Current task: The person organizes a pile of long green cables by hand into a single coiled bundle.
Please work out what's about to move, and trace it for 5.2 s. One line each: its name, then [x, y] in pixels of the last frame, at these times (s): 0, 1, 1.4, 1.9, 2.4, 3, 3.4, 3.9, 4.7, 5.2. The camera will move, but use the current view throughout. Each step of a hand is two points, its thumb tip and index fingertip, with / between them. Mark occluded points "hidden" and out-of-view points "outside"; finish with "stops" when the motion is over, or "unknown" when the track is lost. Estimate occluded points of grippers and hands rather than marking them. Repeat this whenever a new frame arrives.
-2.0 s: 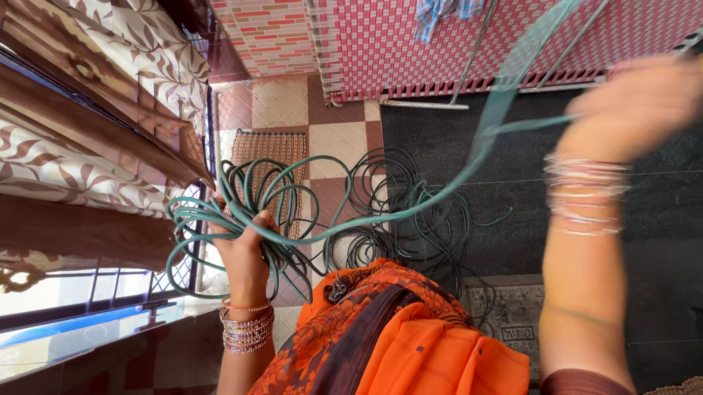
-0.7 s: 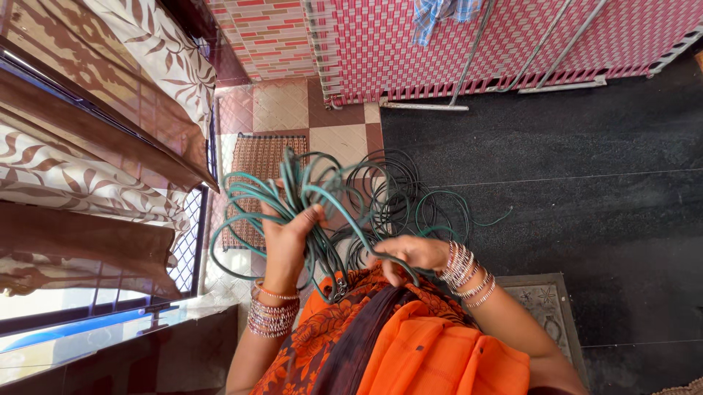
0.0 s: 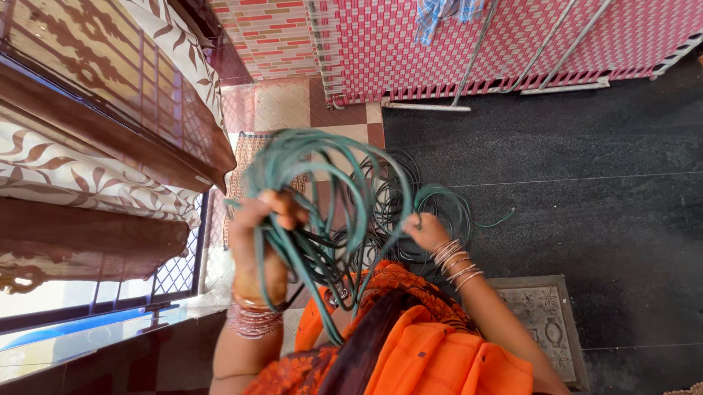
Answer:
long green cable: [302, 192] [353, 212] [356, 213] [342, 191] [150, 190] [342, 206] [341, 206] [251, 198] [302, 193] [334, 200]
left hand: [263, 196]/[270, 195] [379, 230]/[366, 198] [382, 241]/[369, 204] [335, 196]/[322, 179] [113, 184]/[103, 174] [368, 225]/[351, 196] [368, 228]/[353, 189] [203, 181]/[208, 176] [347, 209]/[330, 194] [380, 236]/[360, 197]
right hand: [405, 225]/[405, 226] [386, 236]/[399, 224] [401, 204]/[412, 194] [393, 232]/[395, 232] [408, 262]/[410, 258] [378, 229]/[392, 218] [392, 201]/[404, 188] [379, 224]/[382, 221] [388, 256]/[389, 257] [380, 225]/[382, 229]

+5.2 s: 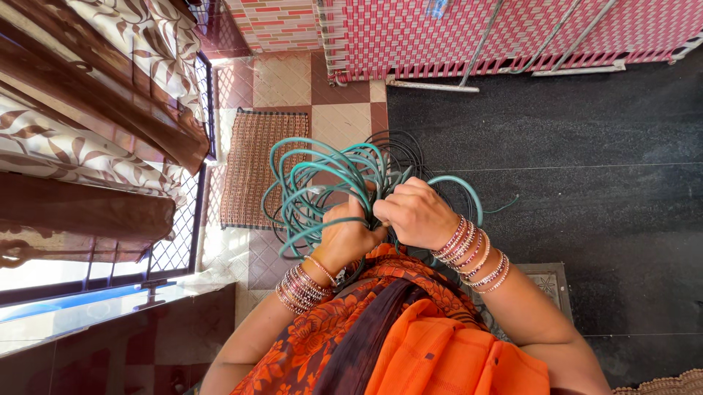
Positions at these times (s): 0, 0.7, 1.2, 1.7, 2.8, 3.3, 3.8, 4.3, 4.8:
long green cable: [341, 187] [349, 202] [172, 186] [155, 178] [134, 175] [268, 162] [365, 200] [287, 185] [254, 183]
left hand: [386, 225]/[368, 184] [370, 221]/[352, 191] [205, 180]/[149, 170] [177, 177]/[109, 169] [52, 164]/[74, 161] [306, 171]/[270, 146] [390, 230]/[379, 182] [253, 169]/[258, 158] [178, 161]/[189, 161]
right hand: [388, 214]/[390, 219] [475, 141]/[468, 145] [608, 194]/[623, 200] [584, 181]/[580, 178] [402, 223]/[401, 228] [404, 245]/[403, 235] [398, 193]/[407, 176] [416, 187]/[415, 193] [379, 247]/[383, 244]

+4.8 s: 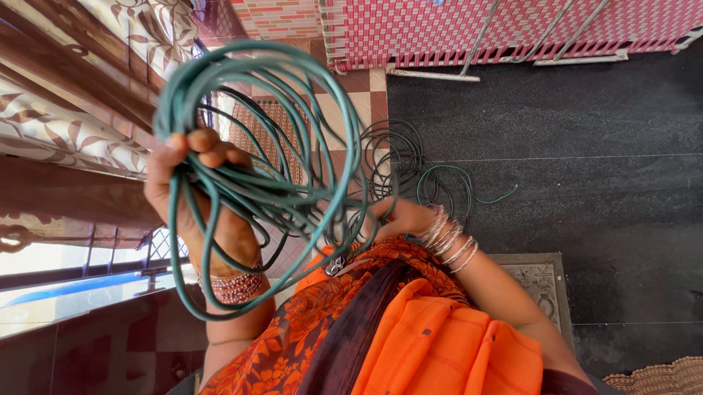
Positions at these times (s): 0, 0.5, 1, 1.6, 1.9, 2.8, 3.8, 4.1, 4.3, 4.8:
long green cable: [253, 170] [105, 153] [273, 167] [136, 144] [265, 147] [295, 140] [96, 202] [99, 171] [174, 161] [353, 183]
left hand: [176, 145]/[187, 146] [147, 136]/[62, 140] [224, 145]/[246, 149] [144, 126]/[81, 129] [305, 150]/[267, 126] [274, 159]/[244, 112] [34, 172]/[40, 178] [62, 160]/outside [246, 150]/[203, 136] [391, 215]/[371, 162]
right hand: [377, 236]/[381, 233] [407, 230]/[402, 227] [460, 171]/[458, 168] [462, 227]/[433, 218] [420, 239]/[418, 236] [435, 159]/[440, 153] [419, 212]/[427, 212] [431, 212]/[424, 202] [419, 219]/[405, 219] [385, 186]/[401, 172]

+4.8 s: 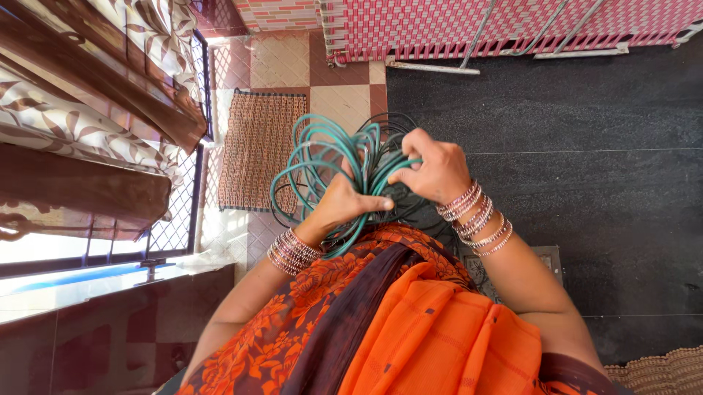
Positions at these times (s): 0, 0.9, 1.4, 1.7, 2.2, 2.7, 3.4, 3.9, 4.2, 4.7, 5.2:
long green cable: [354, 170] [193, 163] [86, 176] [225, 147] [330, 149] [217, 123] [112, 123] [202, 126] [403, 146] [359, 129] [357, 177]
left hand: [391, 204]/[372, 150] [118, 146]/[126, 151] [33, 150]/outside [263, 150]/[230, 130] [365, 166]/[344, 131] [166, 94]/[179, 98] [19, 91]/[36, 96] [206, 93]/[190, 88] [336, 152]/[335, 178] [371, 133]/[371, 146] [374, 179]/[373, 147]
right hand: [386, 173]/[402, 159] [383, 198]/[388, 197] [419, 218]/[417, 207] [371, 190]/[393, 180] [358, 131]/[372, 124] [418, 156]/[420, 156] [432, 218]/[430, 211] [484, 182]/[480, 180] [464, 143]/[456, 160] [463, 114]/[444, 89] [375, 193]/[379, 188]

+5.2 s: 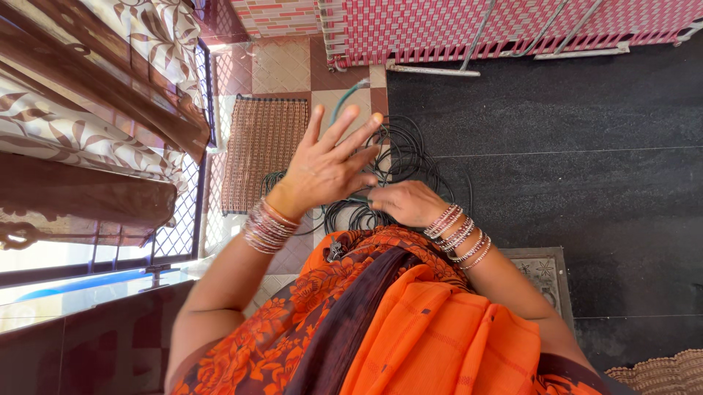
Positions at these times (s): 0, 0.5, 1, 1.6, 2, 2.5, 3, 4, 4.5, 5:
long green cable: [357, 181] [389, 172] [327, 102] [371, 170] [375, 181] [265, 119] [373, 169] [359, 176] [375, 183] [270, 141]
left hand: [374, 183]/[372, 151] [350, 177]/[338, 195] [250, 139]/[278, 145] [387, 205]/[369, 202] [402, 210]/[379, 241] [289, 99]/[311, 121] [406, 198]/[382, 229] [388, 188]/[379, 200] [371, 200]/[366, 202] [324, 135]/[308, 135]
right hand: [375, 196]/[379, 192] [426, 165]/[433, 164] [375, 209]/[371, 201] [404, 201]/[408, 197] [407, 176]/[415, 163] [380, 206]/[372, 197] [405, 214]/[424, 201] [407, 204]/[404, 193] [401, 154]/[403, 165] [373, 209]/[370, 192]

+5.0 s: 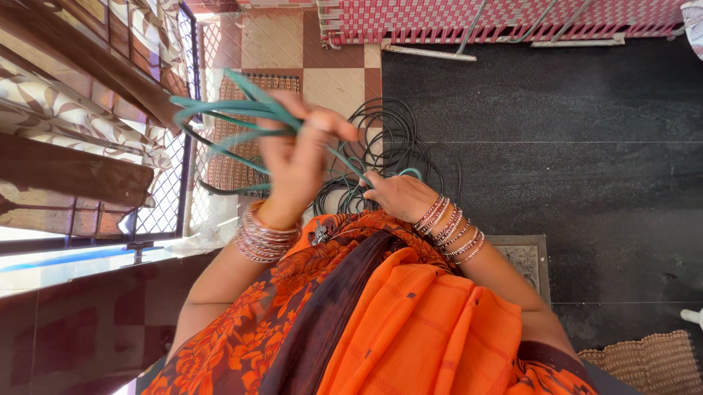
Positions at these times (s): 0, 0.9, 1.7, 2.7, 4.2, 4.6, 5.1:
long green cable: [264, 118] [345, 174] [336, 171] [358, 178] [271, 131] [347, 179] [342, 165]
left hand: [322, 114]/[305, 113] [390, 209]/[383, 213] [291, 99]/[296, 125] [387, 190]/[396, 213] [321, 143]/[319, 123] [380, 197]/[388, 207] [332, 146]/[345, 156]
right hand: [368, 195]/[366, 178] [389, 202]/[395, 187] [364, 195]/[362, 207] [389, 199]/[403, 183] [391, 201]/[397, 202] [397, 185]/[398, 185] [376, 189]/[376, 192]

